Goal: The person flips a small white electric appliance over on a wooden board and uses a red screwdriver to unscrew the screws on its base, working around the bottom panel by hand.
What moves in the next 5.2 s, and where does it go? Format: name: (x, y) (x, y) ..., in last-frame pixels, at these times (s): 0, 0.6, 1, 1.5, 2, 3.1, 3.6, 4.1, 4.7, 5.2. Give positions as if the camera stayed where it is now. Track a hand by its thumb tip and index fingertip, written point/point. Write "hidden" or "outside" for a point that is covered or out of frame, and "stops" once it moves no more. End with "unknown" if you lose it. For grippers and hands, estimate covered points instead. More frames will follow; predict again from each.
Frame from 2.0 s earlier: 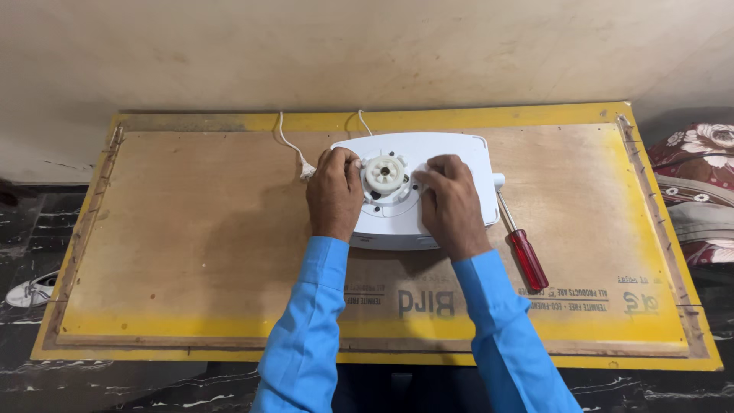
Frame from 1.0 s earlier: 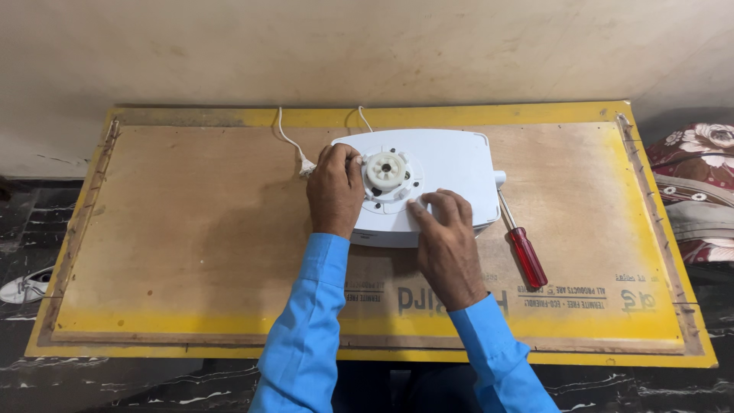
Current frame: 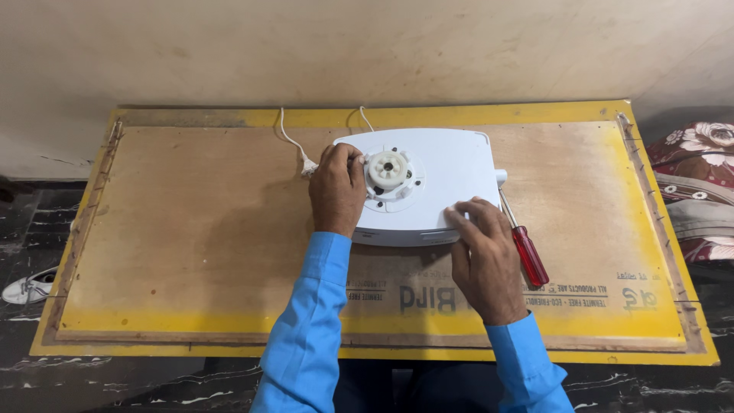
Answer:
left hand: (360, 156)/(355, 158) (359, 155)/(355, 156) (353, 160)/(348, 134) (343, 176)/(346, 147) (344, 179)/(345, 150) (328, 176)/(327, 151) stops
right hand: (457, 237)/(448, 214) (459, 220)/(456, 198) (470, 231)/(466, 208) (457, 238)/(466, 193) (463, 236)/(468, 190) (452, 238)/(469, 191) stops

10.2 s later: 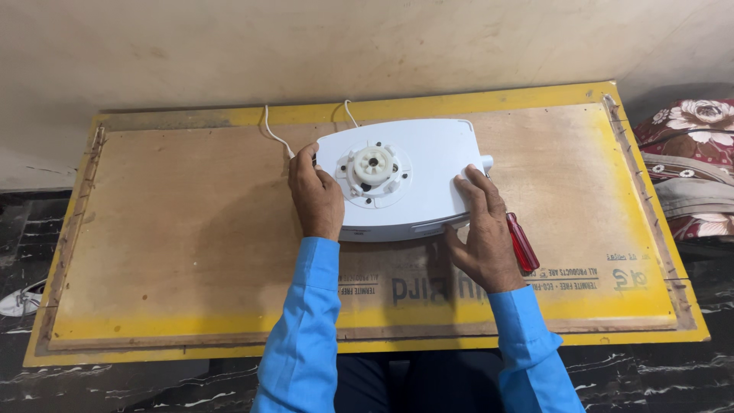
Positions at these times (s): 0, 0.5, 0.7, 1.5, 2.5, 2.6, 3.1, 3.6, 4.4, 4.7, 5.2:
right hand: (447, 229)/(458, 181) (446, 230)/(457, 179) (444, 229)/(458, 180) (446, 228)/(458, 178) (430, 229)/(461, 175) (428, 228)/(460, 176) (441, 211)/(459, 177) (435, 215)/(460, 176) (432, 228)/(460, 177) stops

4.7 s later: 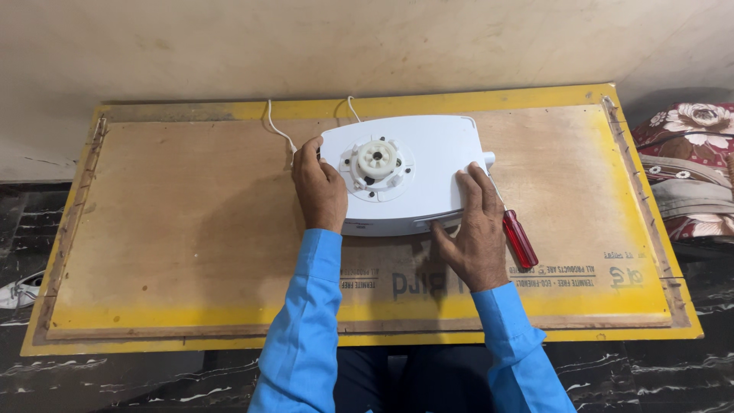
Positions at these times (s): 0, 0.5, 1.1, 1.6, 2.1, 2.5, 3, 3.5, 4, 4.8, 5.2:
left hand: (322, 164)/(320, 140) (322, 164)/(321, 141) (323, 164)/(321, 141) (322, 164)/(321, 140) (323, 163)/(321, 140) (322, 164)/(319, 140) (321, 163)/(320, 140) (324, 163)/(321, 139) (324, 162)/(321, 139) (325, 177)/(336, 175) (327, 187)/(336, 180)
right hand: (434, 227)/(461, 175) (435, 225)/(460, 175) (430, 227)/(460, 175) (427, 231)/(458, 175) (419, 228)/(460, 174) (410, 231)/(456, 170) (410, 253)/(436, 193) (401, 248)/(444, 193) (408, 249)/(427, 199) (448, 225)/(477, 185) (482, 207)/(479, 186)

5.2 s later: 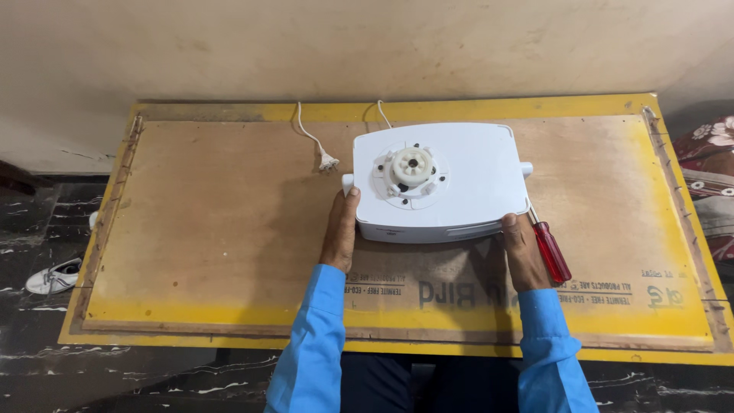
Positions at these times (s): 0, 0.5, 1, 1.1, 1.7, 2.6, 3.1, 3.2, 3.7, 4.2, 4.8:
white electric mixer base: (438, 181) (435, 182) (436, 206) (437, 219) (440, 237) (438, 222) (437, 217) (437, 216) (438, 209) (437, 199) (439, 187)
left hand: (353, 190)/(361, 183) (353, 190)/(357, 182) (349, 210)/(355, 200) (348, 219)/(357, 212) (347, 227)/(361, 224) (338, 205)/(342, 173) (340, 193)/(357, 177) (342, 191)/(357, 174) (345, 171)/(361, 166) (349, 154)/(360, 152) (371, 131)/(369, 149)
right hand: (512, 217)/(506, 195) (508, 212)/(500, 191) (513, 246)/(522, 205) (515, 256)/(523, 215) (526, 267)/(532, 229) (520, 208)/(513, 193) (518, 198)/(500, 188) (518, 189)/(511, 190) (520, 179)/(493, 195) (520, 167)/(501, 197) (520, 152)/(495, 185)

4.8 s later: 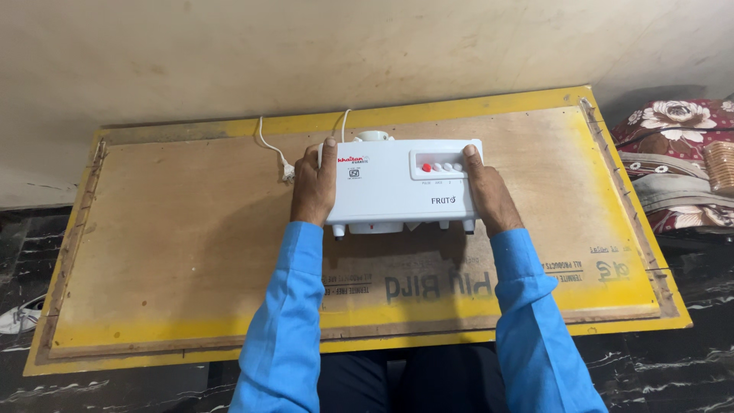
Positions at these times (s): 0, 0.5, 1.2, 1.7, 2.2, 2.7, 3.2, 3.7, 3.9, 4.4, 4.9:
white electric mixer base: (401, 187) (402, 179) (401, 173) (403, 170) stops
left hand: (330, 139)/(333, 157) (331, 129)/(331, 151) (333, 124)/(339, 142) (325, 129)/(341, 134) (313, 154)/(318, 147) (332, 154)/(322, 131) (338, 161)/(325, 135) (338, 161)/(326, 136) (338, 161)/(326, 136) (337, 161)/(326, 136) (328, 162)/(324, 151)
right hand: (473, 148)/(457, 182) (471, 140)/(450, 166) (472, 136)/(456, 148) (491, 157)/(458, 154) (490, 194)/(481, 186) (396, 199)/(404, 170) (380, 201)/(394, 172) (389, 196)/(392, 172) (379, 200)/(394, 174) (389, 193)/(394, 172) (465, 209)/(506, 184)

